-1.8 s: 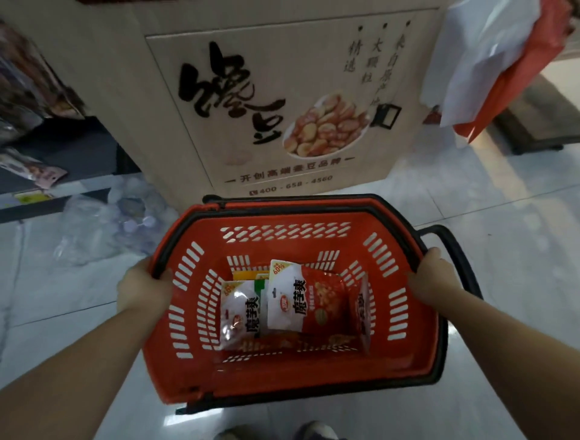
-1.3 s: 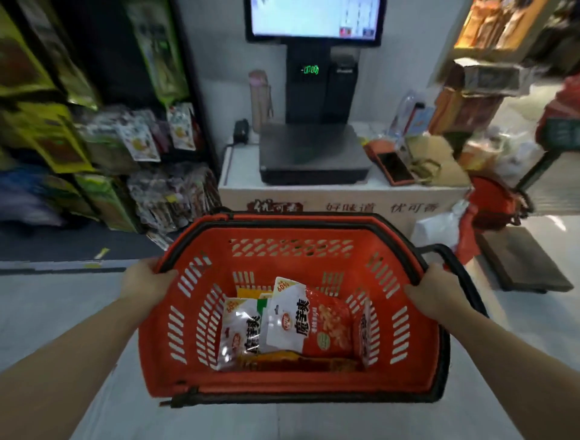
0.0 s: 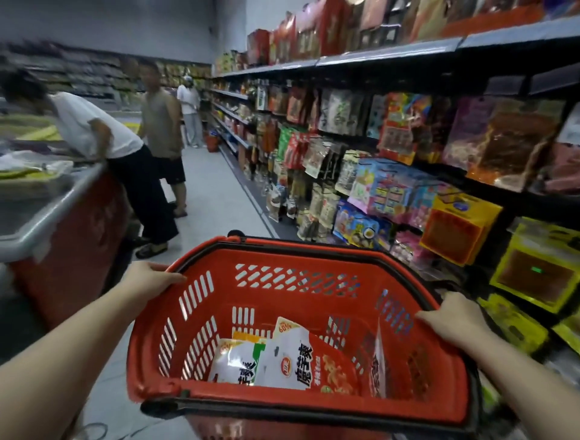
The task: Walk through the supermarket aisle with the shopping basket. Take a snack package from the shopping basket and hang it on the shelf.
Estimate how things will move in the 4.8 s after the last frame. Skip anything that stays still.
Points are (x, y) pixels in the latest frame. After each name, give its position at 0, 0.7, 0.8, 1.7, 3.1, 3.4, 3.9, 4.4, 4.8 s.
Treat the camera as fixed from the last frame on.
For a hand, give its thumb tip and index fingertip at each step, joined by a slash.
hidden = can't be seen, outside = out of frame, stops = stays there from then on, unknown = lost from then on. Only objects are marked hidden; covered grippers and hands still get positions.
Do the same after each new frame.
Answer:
red shopping basket: (299, 336) (247, 204) (240, 193) (225, 150) (223, 139) (225, 140) (230, 147) (233, 163) (236, 180)
left hand: (188, 280)/(181, 272) (187, 185)/(180, 184) (186, 176)/(182, 175) (194, 143)/(193, 141) (212, 128)/(212, 128) (217, 130)/(218, 130) (224, 137)/(226, 137) (231, 153)/(233, 153) (235, 170)/(237, 170)
right hand: (413, 312)/(431, 311) (297, 181)/(301, 181) (289, 175)/(294, 174) (254, 142)/(260, 141) (240, 136)/(245, 138) (241, 139)/(242, 140) (241, 146)/(245, 153) (244, 164)/(245, 168) (244, 182)/(245, 183)

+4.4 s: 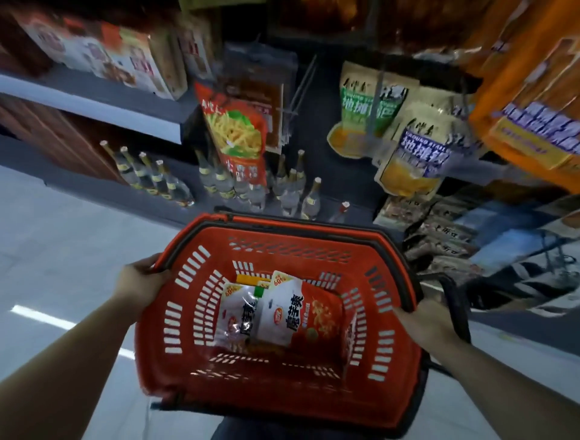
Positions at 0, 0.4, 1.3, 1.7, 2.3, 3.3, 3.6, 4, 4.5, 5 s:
red shopping basket: (279, 322) (283, 313) (278, 307) stops
red and white konjac snack pack: (299, 315) (299, 315) (299, 315) (292, 309) (287, 288) hidden hidden hidden hidden hidden
left hand: (175, 276)/(173, 256) (218, 276)/(217, 264) (275, 291)/(270, 288) (276, 298)/(270, 298) (274, 269)/(263, 248) unknown
right hand: (382, 300)/(399, 304) (358, 313)/(377, 316) (321, 307)/(318, 293) (300, 304)/(300, 288) (296, 287)/(296, 281) unknown

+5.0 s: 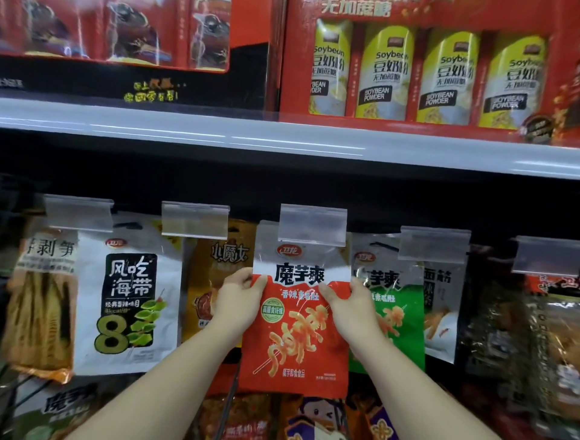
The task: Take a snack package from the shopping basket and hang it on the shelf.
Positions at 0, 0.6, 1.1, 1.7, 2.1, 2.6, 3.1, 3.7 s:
red and white konjac snack pack: (297, 313) (299, 298) stops
left hand: (264, 272)/(266, 276) (265, 286)/(250, 269) (154, 411)/(135, 417) outside outside outside outside outside
right hand: (313, 277)/(327, 283) (327, 299)/(345, 268) (211, 405)/(217, 375) outside outside outside outside outside

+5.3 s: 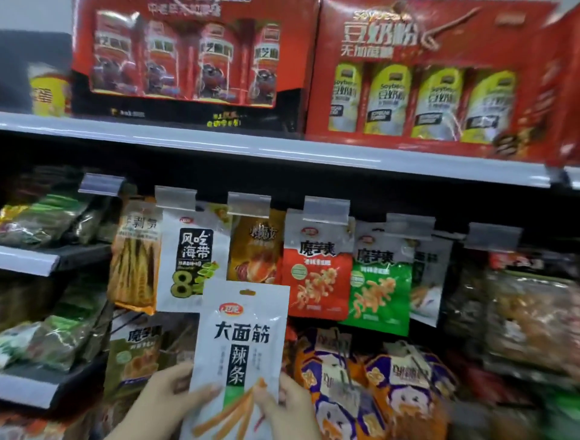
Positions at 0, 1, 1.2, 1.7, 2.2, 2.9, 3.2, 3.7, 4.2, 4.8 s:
white spicy strip snack pack: hidden (472, 303) (475, 301) (468, 300) (438, 284) (426, 276) (426, 277) (431, 281) stops

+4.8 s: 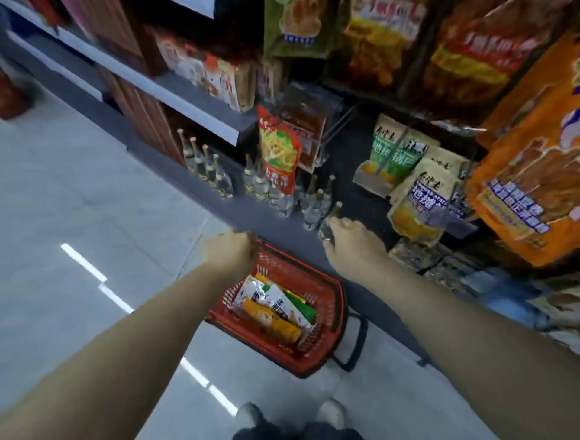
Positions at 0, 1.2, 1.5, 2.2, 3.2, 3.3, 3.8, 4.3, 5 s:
red and white konjac snack pack: hidden (294, 322) (288, 299) (282, 264) (457, 24) (510, 15) outside outside outside
left hand: (257, 240)/(250, 239) (281, 298)/(276, 299) (275, 280)/(273, 289) (271, 267)/(273, 262) unknown
right hand: (326, 236)/(330, 219) (297, 310)/(302, 311) (294, 286)/(291, 285) (293, 272)/(291, 270) unknown

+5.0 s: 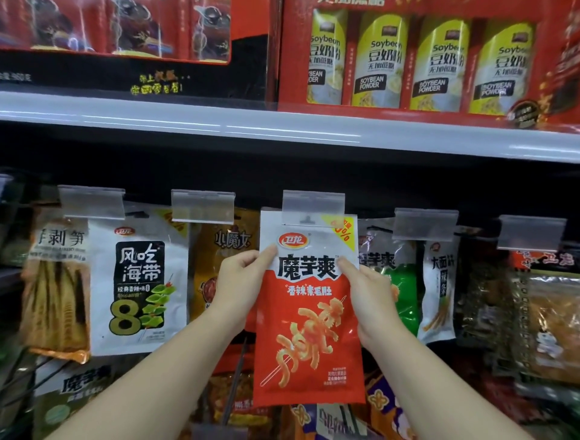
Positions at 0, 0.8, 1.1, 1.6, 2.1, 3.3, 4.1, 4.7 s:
red and white konjac snack pack: (308, 307) (297, 289) (299, 285) (291, 282) (291, 282) hidden hidden hidden
left hand: (272, 245)/(281, 264) (275, 238)/(272, 266) (268, 252)/(259, 251) (156, 366)/(146, 381) outside outside outside outside
right hand: (335, 257)/(330, 279) (326, 250)/(321, 269) (332, 272)/(346, 255) (217, 366)/(215, 337) outside outside outside outside

